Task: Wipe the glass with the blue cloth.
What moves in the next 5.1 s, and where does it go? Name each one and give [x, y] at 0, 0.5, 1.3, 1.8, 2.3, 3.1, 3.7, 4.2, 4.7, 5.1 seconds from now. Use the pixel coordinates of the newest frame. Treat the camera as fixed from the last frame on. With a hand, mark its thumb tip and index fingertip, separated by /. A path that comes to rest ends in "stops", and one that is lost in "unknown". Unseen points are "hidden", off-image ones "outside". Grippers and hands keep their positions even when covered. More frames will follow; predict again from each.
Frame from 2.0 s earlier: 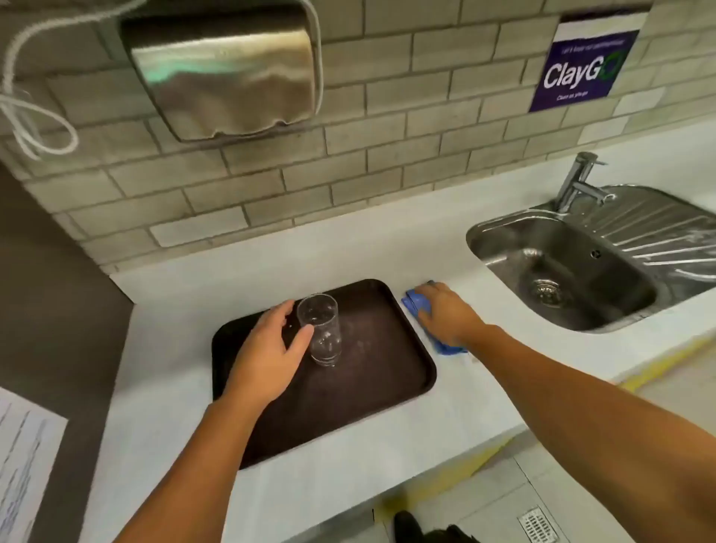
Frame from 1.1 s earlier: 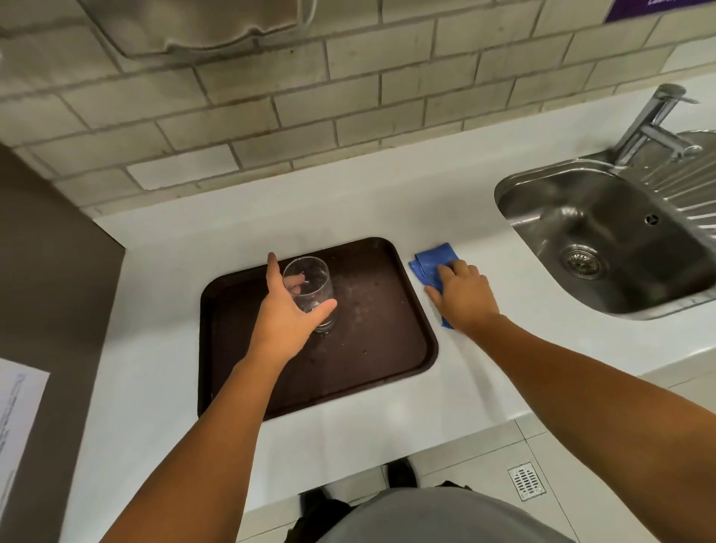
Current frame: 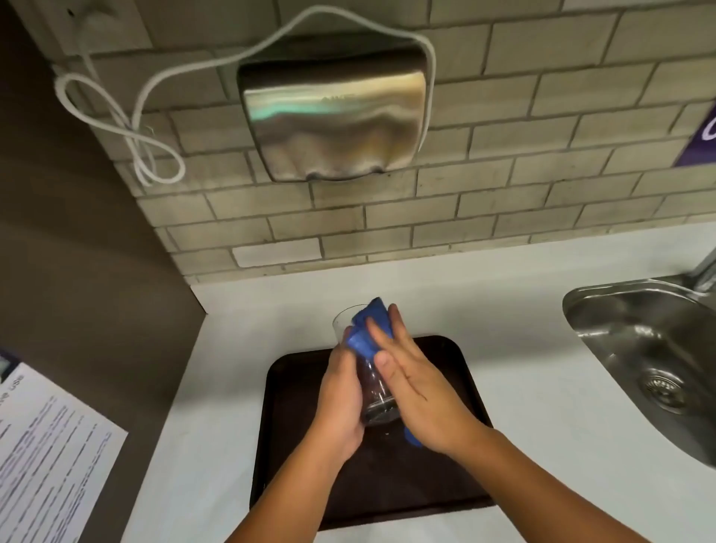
clear drinking glass: [367, 365] [369, 366] [364, 361] [372, 371] [365, 362] [354, 349] [363, 354] [375, 366] [368, 362] [372, 350]
blue cloth: [378, 341] [394, 385] [378, 357] [399, 368] [417, 373] [389, 399] [381, 346] [386, 337] [394, 374] [394, 376]
left hand: [357, 336]/[375, 336] [355, 330]/[374, 342] [343, 326]/[376, 344] [359, 331]/[390, 350] [351, 324]/[376, 344] [352, 324]/[355, 324] [340, 318]/[378, 330] [356, 326]/[388, 341] [341, 318]/[387, 341] [365, 315]/[383, 335]
right hand: [377, 350]/[366, 315] [391, 346]/[375, 323] [384, 351]/[378, 315] [398, 342]/[382, 317] [425, 334]/[414, 322] [396, 346]/[377, 335] [387, 337]/[370, 307] [391, 320]/[373, 297] [394, 335]/[382, 313] [391, 327]/[374, 316]

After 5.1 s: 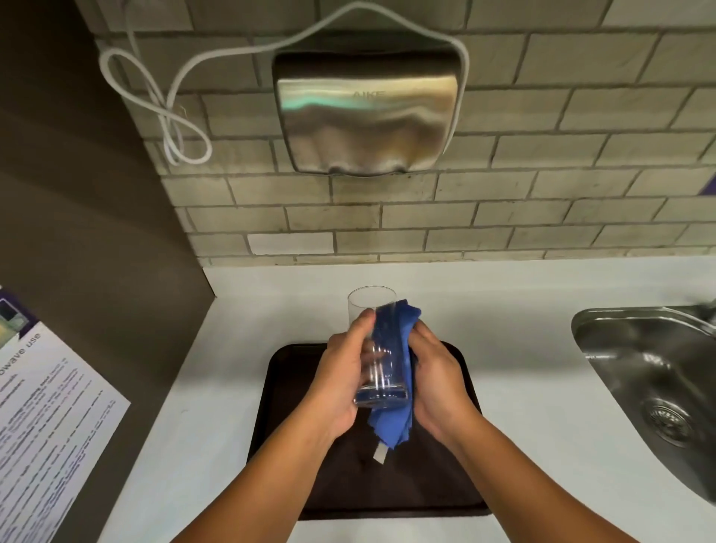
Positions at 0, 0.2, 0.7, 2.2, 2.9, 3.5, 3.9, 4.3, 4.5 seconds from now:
clear drinking glass: [377, 347] [372, 344] [369, 347] [364, 338] [386, 320] [362, 332] [376, 329] stops
blue cloth: [396, 375] [394, 366] [391, 364] [393, 360] [396, 384] [393, 388] [402, 362] [392, 352] [403, 352]
left hand: [374, 311]/[389, 333] [361, 302]/[373, 329] [352, 309]/[375, 340] [376, 316]/[383, 331] [405, 337]/[382, 302] [375, 325]/[370, 319] [372, 325]/[360, 307] [382, 317]/[385, 319] [378, 319]/[388, 319]
right hand: [398, 326]/[382, 313] [392, 328]/[388, 297] [388, 323]/[375, 309] [380, 315]/[375, 292] [391, 321]/[368, 329] [401, 330]/[378, 332] [403, 323]/[399, 293] [398, 316]/[390, 283] [407, 306]/[383, 296]

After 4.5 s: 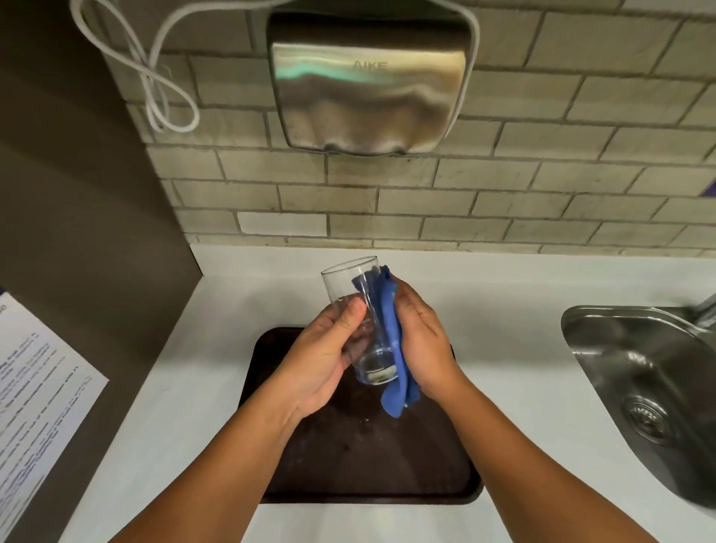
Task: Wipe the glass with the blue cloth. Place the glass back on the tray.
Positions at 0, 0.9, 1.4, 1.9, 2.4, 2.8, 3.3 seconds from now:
clear drinking glass: [362, 321] [364, 314] [340, 324] [354, 367] [354, 372] stops
blue cloth: [392, 341] [391, 371] [399, 387] [460, 400] [493, 396] [479, 377] [488, 378]
left hand: [368, 307]/[378, 307] [377, 296]/[376, 304] [353, 315]/[336, 300] [371, 379]/[352, 348] [369, 387]/[345, 352] stops
right hand: [398, 294]/[374, 283] [396, 297]/[368, 308] [402, 330]/[380, 343] [474, 348]/[456, 360] [499, 373]/[497, 369] [487, 393]/[486, 392] [476, 380]/[488, 359]

